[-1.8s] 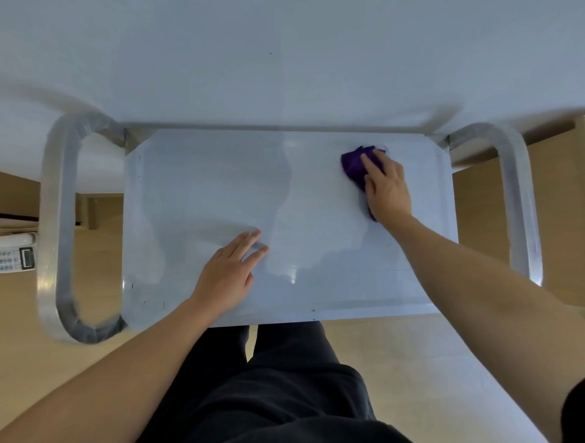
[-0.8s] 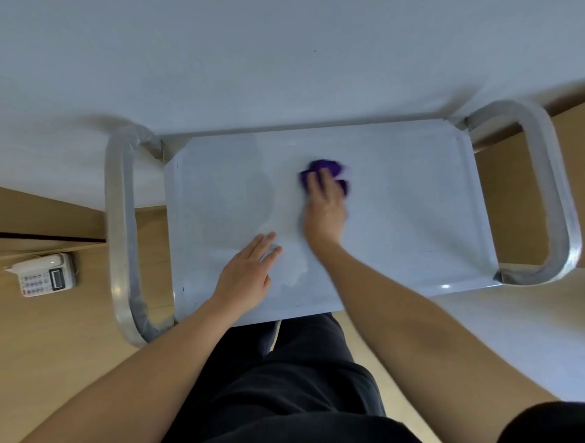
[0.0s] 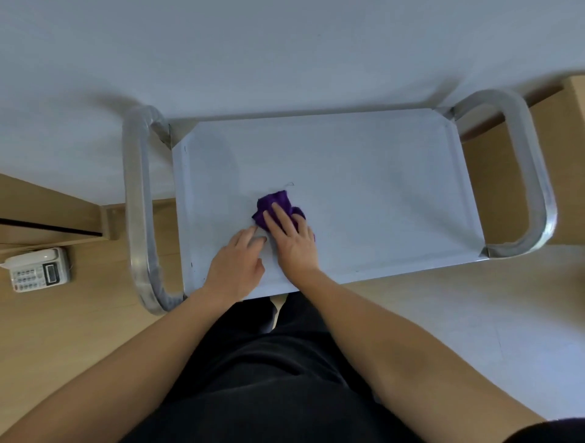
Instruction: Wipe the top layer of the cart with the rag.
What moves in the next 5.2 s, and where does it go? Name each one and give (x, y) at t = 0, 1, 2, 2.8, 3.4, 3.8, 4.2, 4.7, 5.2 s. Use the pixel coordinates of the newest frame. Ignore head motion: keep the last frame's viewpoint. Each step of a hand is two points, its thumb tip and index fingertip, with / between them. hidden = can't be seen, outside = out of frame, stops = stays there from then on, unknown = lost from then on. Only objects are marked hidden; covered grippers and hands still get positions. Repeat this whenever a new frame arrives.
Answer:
purple rag: (277, 210) (427, 221) (399, 184) (445, 121) (410, 108) (344, 114) (251, 125) (300, 136) (273, 173)
left hand: (257, 258)/(262, 235) (302, 254)/(310, 240) (359, 231)/(360, 215) (348, 210)/(351, 188) (321, 216)/(323, 200) (263, 234)/(265, 217) (233, 248)/(236, 229) (238, 255)/(241, 237) (251, 264)/(255, 244)
right hand: (282, 242)/(270, 213) (422, 246)/(431, 217) (416, 210)/(402, 182) (439, 144)/(446, 116) (412, 131)/(411, 101) (337, 142)/(339, 104) (252, 155)/(240, 118) (308, 164)/(298, 131) (292, 195)/(272, 174)

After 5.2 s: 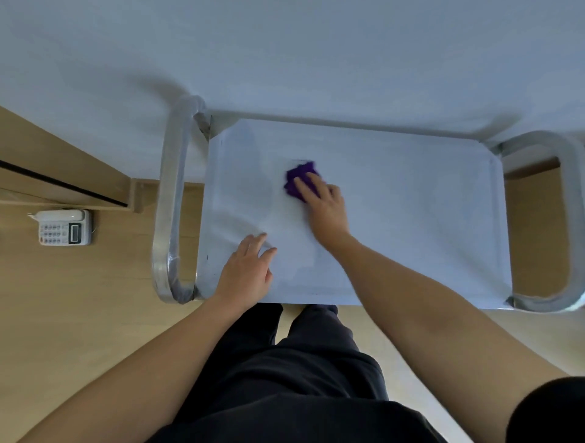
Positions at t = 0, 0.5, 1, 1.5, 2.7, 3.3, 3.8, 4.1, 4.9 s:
purple rag: (303, 181) (349, 204) (430, 210) (468, 164) (232, 194) (274, 251) (292, 248) (296, 251) (296, 255)
left hand: (264, 267)/(271, 249) (323, 268)/(333, 251) (353, 261)/(361, 245) (356, 260)/(360, 241) (242, 295)/(251, 271) (256, 262)/(255, 261) (279, 245)/(283, 243) (289, 253)/(288, 244) (281, 248)/(277, 244)
right hand: (317, 206)/(301, 181) (362, 236)/(346, 205) (416, 240)/(424, 205) (451, 190)/(463, 157) (250, 210)/(227, 197) (279, 254)/(294, 249) (308, 249)/(303, 244) (311, 251)/(320, 234) (310, 260)/(325, 226)

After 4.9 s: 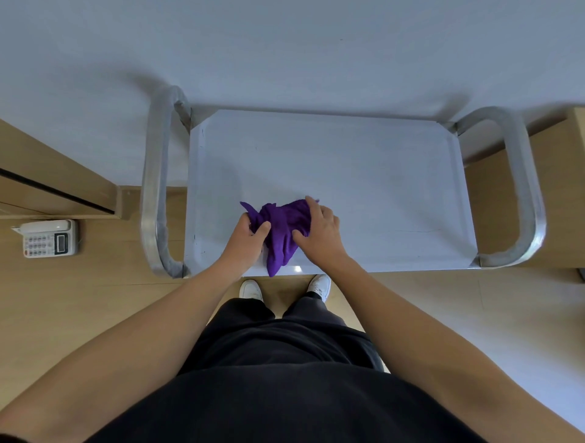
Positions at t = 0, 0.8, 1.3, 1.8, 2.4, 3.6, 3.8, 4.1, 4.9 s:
purple rag: (282, 228) (287, 221) (287, 226) (291, 232) (287, 231) (288, 241) (286, 240) (285, 241) (288, 230)
left hand: (268, 222)/(264, 220) (271, 240)/(259, 207) (272, 225)/(272, 215) (282, 234)/(269, 220) (274, 227)/(266, 214) (262, 231)/(282, 235) (277, 242)/(275, 231) (269, 245)/(270, 230) (262, 246)/(267, 238)
right hand: (296, 232)/(307, 201) (297, 218)/(305, 222) (291, 235)/(294, 216) (297, 220)/(303, 212) (291, 224)/(293, 221) (308, 235)/(300, 245) (293, 239)/(298, 226) (288, 251)/(302, 242) (289, 249)/(294, 236)

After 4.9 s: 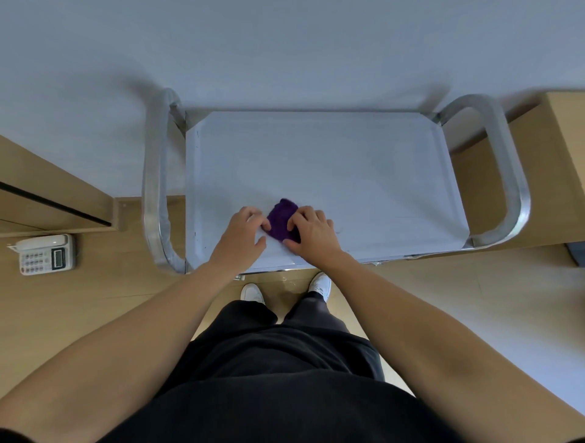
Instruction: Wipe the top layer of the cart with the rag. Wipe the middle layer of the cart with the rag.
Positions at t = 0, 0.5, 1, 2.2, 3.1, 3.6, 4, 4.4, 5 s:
purple rag: (286, 221) (284, 229) (307, 295) (241, 257) (228, 242) (229, 255) (226, 238) (217, 219) (224, 247)
left hand: (262, 237)/(267, 229) (249, 258)/(255, 253) (283, 342)/(288, 334) (228, 289)/(224, 274) (228, 282)/(227, 270) (218, 279)/(227, 267) (220, 278)/(227, 275) (221, 279)/(228, 268) (219, 289)/(226, 282)
right hand: (289, 240)/(293, 227) (284, 245)/(283, 222) (304, 303)/(305, 285) (241, 264)/(241, 250) (229, 244)/(221, 234) (230, 257)/(223, 251) (226, 242)/(220, 233) (214, 219)/(206, 213) (224, 249)/(216, 245)

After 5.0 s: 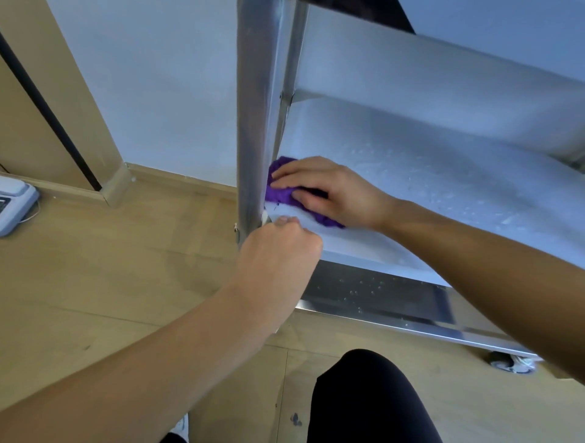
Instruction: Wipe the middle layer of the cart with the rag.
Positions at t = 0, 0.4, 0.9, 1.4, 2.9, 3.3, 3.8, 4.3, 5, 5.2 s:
purple rag: (298, 190) (297, 132) (302, 114) (349, 209) (382, 192) (331, 203) (376, 168) (422, 157) (393, 134) (328, 131)
left hand: (262, 281)/(283, 268) (280, 236)/(302, 245) (288, 242)/(309, 247) (288, 245)/(306, 244) (293, 268)/(303, 226) (321, 260)/(305, 257) (357, 214)/(342, 195) (359, 218)/(344, 205) (364, 215)/(351, 198) (361, 216)/(348, 199)
right hand: (297, 193)/(282, 183) (298, 125)/(283, 123) (306, 106)/(293, 108) (357, 214)/(344, 199) (388, 189)/(376, 175) (339, 204)/(325, 192) (375, 169)/(365, 158) (422, 157)/(415, 149) (393, 134)/(397, 127) (335, 131)/(321, 121)

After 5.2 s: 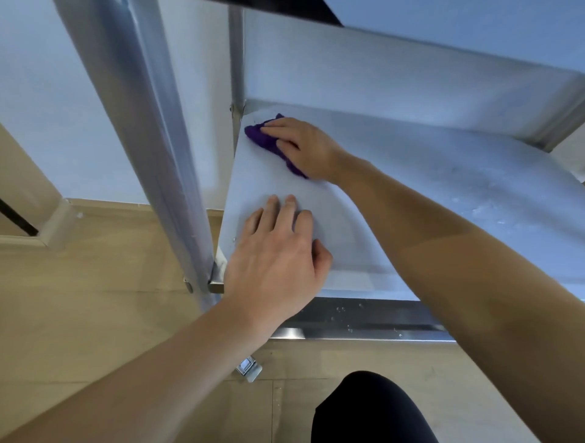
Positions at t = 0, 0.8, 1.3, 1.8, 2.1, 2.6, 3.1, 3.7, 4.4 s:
purple rag: (274, 142) (301, 112) (271, 151) (295, 175) (342, 167) (347, 194) (363, 210) (509, 220) (483, 225)
left hand: (313, 239)/(300, 218) (313, 234)/(299, 217) (309, 234)/(298, 222) (308, 236)/(295, 226) (306, 239)/(294, 223) (310, 237)/(290, 211) (343, 249)/(322, 241) (442, 258)/(428, 253) (437, 259)/(426, 256)
right hand: (281, 140)/(265, 131) (308, 122)/(298, 116) (278, 155)/(260, 140) (300, 179)/(282, 168) (350, 168)/(333, 158) (353, 194)/(336, 179) (373, 215)/(354, 197) (507, 220)/(491, 201) (477, 230)/(460, 210)

